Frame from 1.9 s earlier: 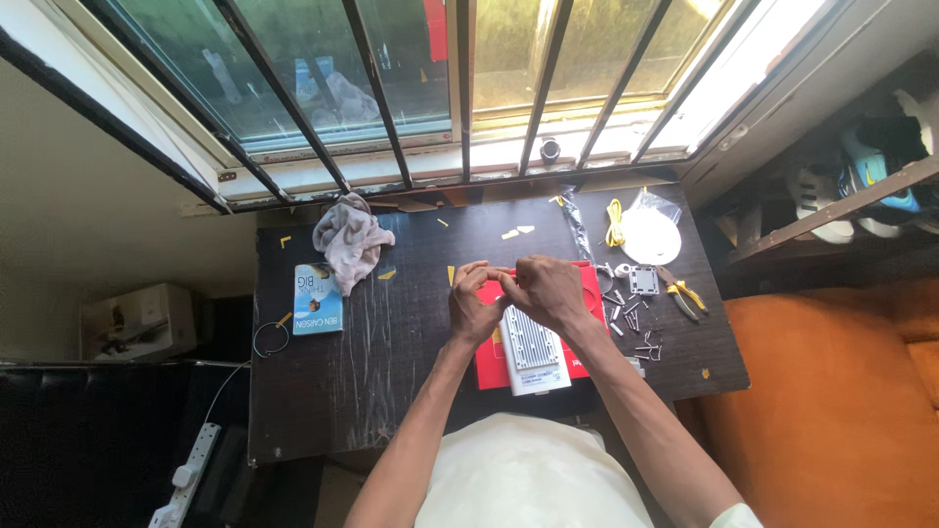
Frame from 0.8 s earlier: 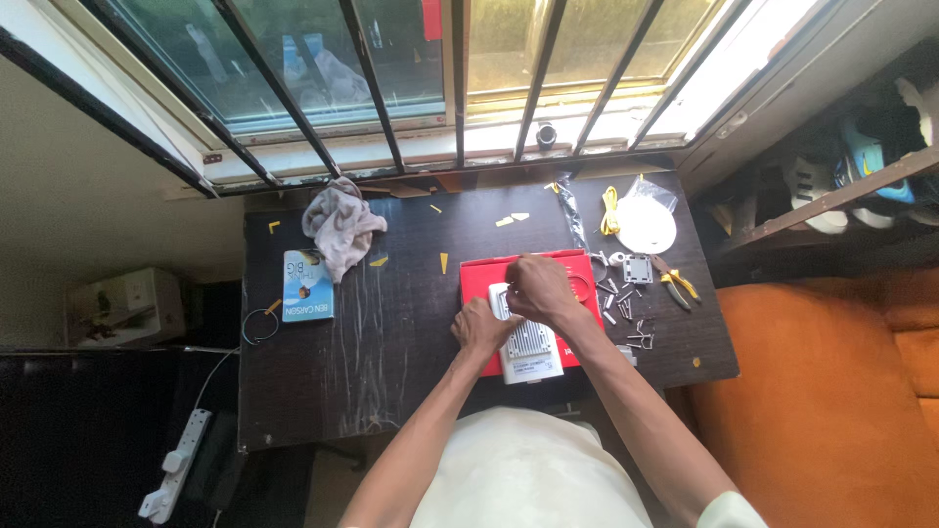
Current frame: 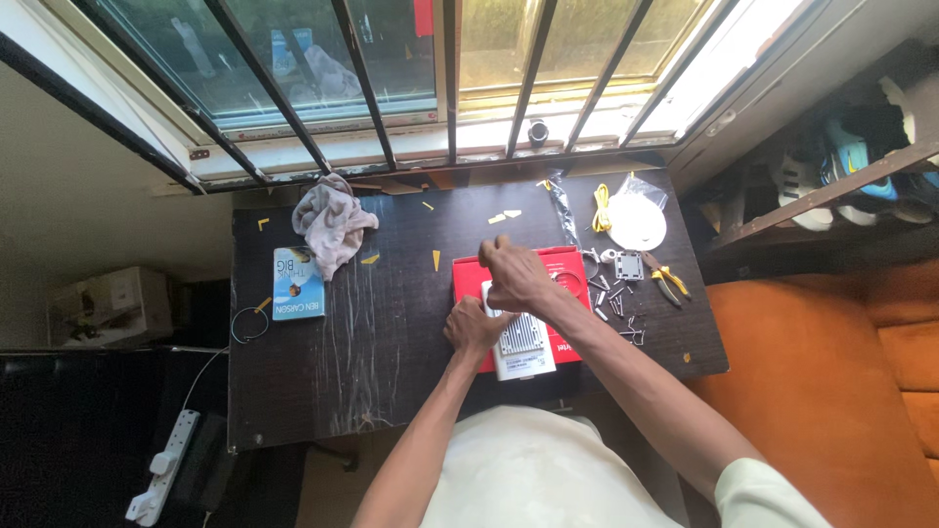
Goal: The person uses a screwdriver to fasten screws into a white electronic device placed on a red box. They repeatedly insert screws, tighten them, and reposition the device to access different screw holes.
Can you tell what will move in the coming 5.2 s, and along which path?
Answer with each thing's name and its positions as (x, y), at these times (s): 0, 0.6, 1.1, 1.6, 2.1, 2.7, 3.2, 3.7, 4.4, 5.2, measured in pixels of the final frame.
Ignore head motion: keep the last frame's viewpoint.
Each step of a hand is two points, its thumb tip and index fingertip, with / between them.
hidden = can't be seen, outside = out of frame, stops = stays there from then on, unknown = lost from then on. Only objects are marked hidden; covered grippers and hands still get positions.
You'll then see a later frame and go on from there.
right hand: (501, 286)/(493, 265) (515, 294)/(516, 290) (507, 281)/(501, 269) (501, 277)/(510, 272) (511, 285)/(511, 281) (504, 284)/(511, 277) (501, 277)/(509, 271) (530, 273)/(524, 270) (553, 316)/(560, 317) (570, 284)/(569, 280)

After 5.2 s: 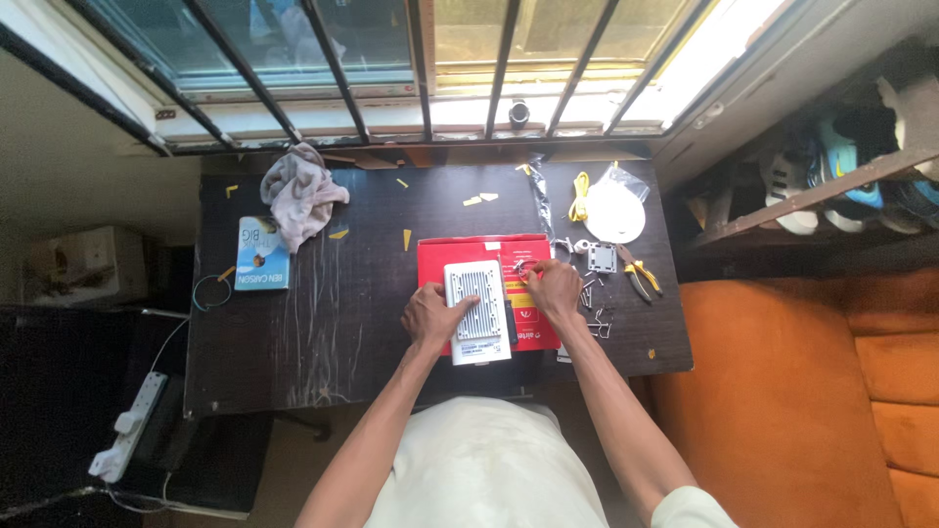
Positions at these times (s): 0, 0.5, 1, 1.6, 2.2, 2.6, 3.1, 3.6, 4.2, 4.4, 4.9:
small metal screw: (525, 274) (497, 287) (484, 302) (488, 312) (491, 318) (488, 319) (485, 317) (487, 316) (488, 315) (487, 316) hidden
left hand: (477, 303)/(444, 295) (480, 304)/(475, 295) (480, 306)/(477, 302) (486, 317)/(479, 311) (481, 353)/(476, 272) (477, 348)/(475, 272) (477, 348)/(476, 272) (475, 346)/(475, 270) (477, 347)/(475, 270) (478, 348)/(476, 269) (481, 315)/(471, 259)
right hand: (532, 274)/(532, 270) (505, 283)/(498, 289) (488, 299)/(486, 306) (493, 310)/(492, 315) (493, 314)/(494, 322) (492, 317)/(492, 321) (488, 316)/(491, 319) (491, 313)/(490, 318) (493, 312)/(491, 319) (502, 309)/(507, 310) (510, 312)/(512, 308)

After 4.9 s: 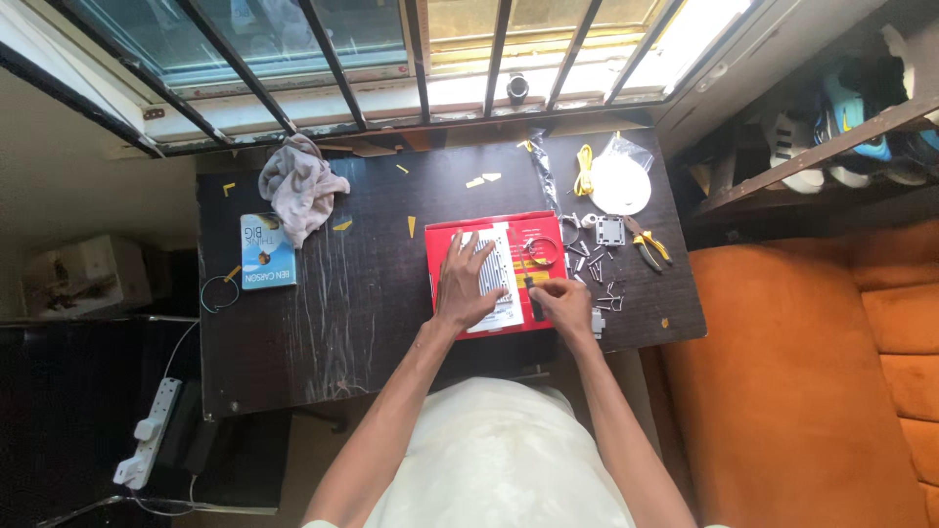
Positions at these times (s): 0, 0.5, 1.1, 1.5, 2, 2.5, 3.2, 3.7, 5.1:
black-handled screwdriver: (533, 295) (499, 291) (512, 287) (534, 285) (550, 278) (550, 278) (545, 278) (545, 279) (533, 282)
left hand: (506, 295)/(491, 240) (469, 259)/(473, 263) (472, 289)/(473, 294) (495, 300)/(491, 289) (506, 295)/(507, 286) (509, 296)/(509, 287) (511, 294)/(509, 288) (510, 296)/(510, 289) (515, 300)/(509, 287)
right hand: (532, 291)/(534, 287) (517, 300)/(513, 289) (508, 281)/(504, 284) (522, 281)/(522, 276) (536, 280)/(536, 274) (535, 281)/(536, 273) (533, 283)/(533, 273) (533, 287)/(532, 275) (511, 283)/(532, 283)

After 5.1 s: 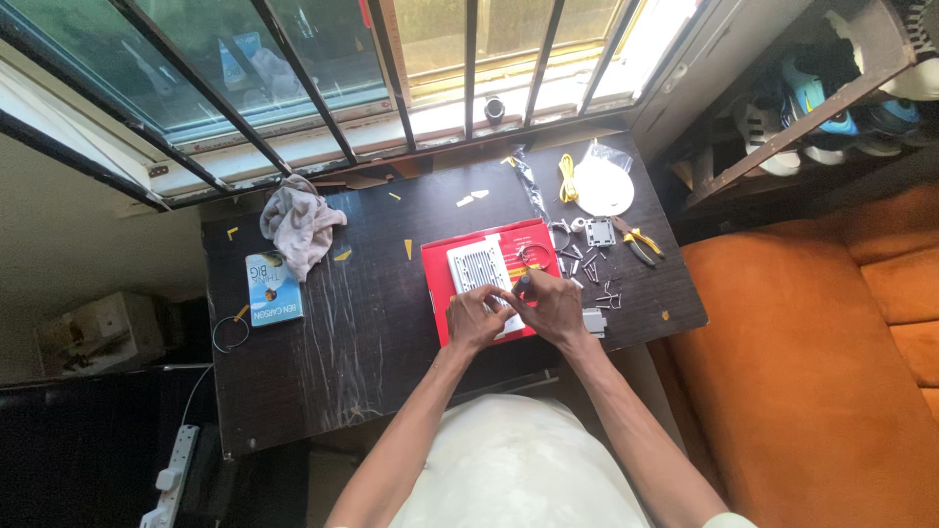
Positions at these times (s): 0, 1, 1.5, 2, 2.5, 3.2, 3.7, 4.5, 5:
left hand: (511, 311)/(504, 299) (497, 305)/(509, 292) (526, 294)/(514, 278) (513, 287)/(522, 272) (519, 302)/(508, 278) (513, 288)/(516, 267) (520, 293)/(511, 279) (525, 302)/(511, 280) (512, 284)/(517, 275)
right hand: (503, 295)/(525, 293) (515, 291)/(515, 278) (507, 269)/(536, 294) (525, 281)/(505, 271) (510, 267)/(533, 284) (515, 281)/(512, 273) (506, 267)/(537, 289) (507, 270)/(532, 290) (516, 277)/(512, 272)

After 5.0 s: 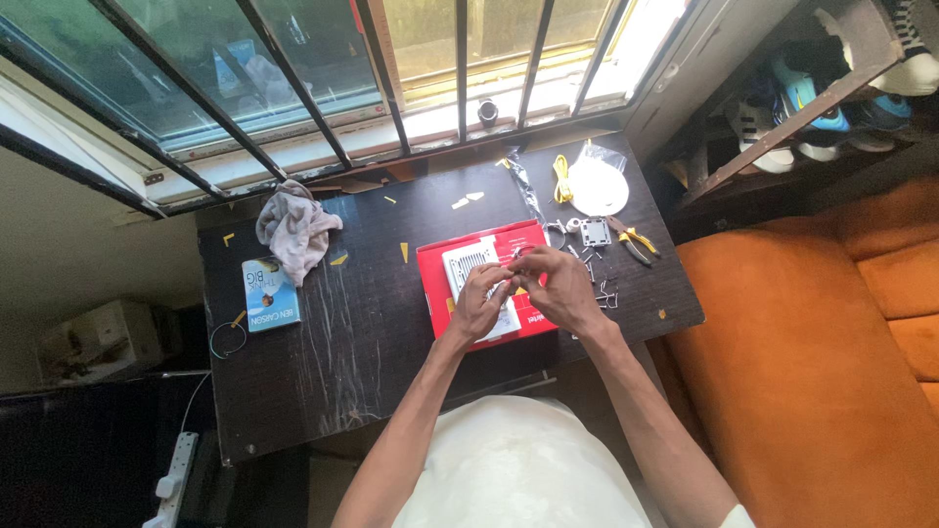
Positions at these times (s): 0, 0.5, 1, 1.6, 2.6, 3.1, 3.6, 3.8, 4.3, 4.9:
black-handled screwdriver: (516, 280) (515, 288) (519, 279) (517, 286) (516, 287) (511, 291) hidden hidden hidden (520, 336)
left hand: (512, 283)/(516, 275) (528, 300)/(511, 280) (516, 289)/(516, 276) (524, 297)/(511, 283) (526, 301)/(512, 277) (504, 315)/(489, 271) (514, 324)/(468, 266) (508, 323)/(443, 287) (516, 316)/(457, 298) (471, 308)/(458, 285)
right hand: (515, 275)/(511, 271) (506, 269)/(527, 287) (516, 278)/(513, 270) (506, 265)/(526, 285) (504, 276)/(533, 282) (508, 289)/(522, 282) (523, 290)/(527, 290) (525, 296)/(526, 293) (548, 300)/(540, 292) (519, 312)/(513, 302)

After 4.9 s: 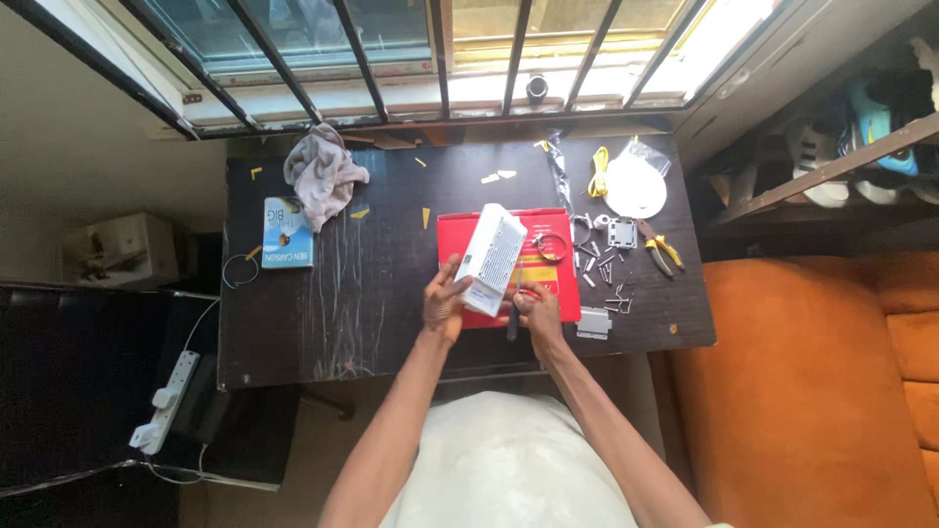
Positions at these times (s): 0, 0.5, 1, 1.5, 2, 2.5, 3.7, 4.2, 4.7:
white electronic device with ribbed back: (490, 260) (470, 253) stops
black-handled screwdriver: (514, 318) (507, 299) (501, 300) (504, 300) (501, 298) (501, 296) (504, 298) (500, 293) (515, 295)
right hand: (517, 294)/(514, 284) (496, 299)/(496, 284) (498, 309)/(493, 291) (500, 307)/(495, 291) (502, 305)/(494, 292) (505, 298)/(497, 293) (510, 301)/(502, 297) (503, 292)/(498, 292) (527, 294)/(510, 289)

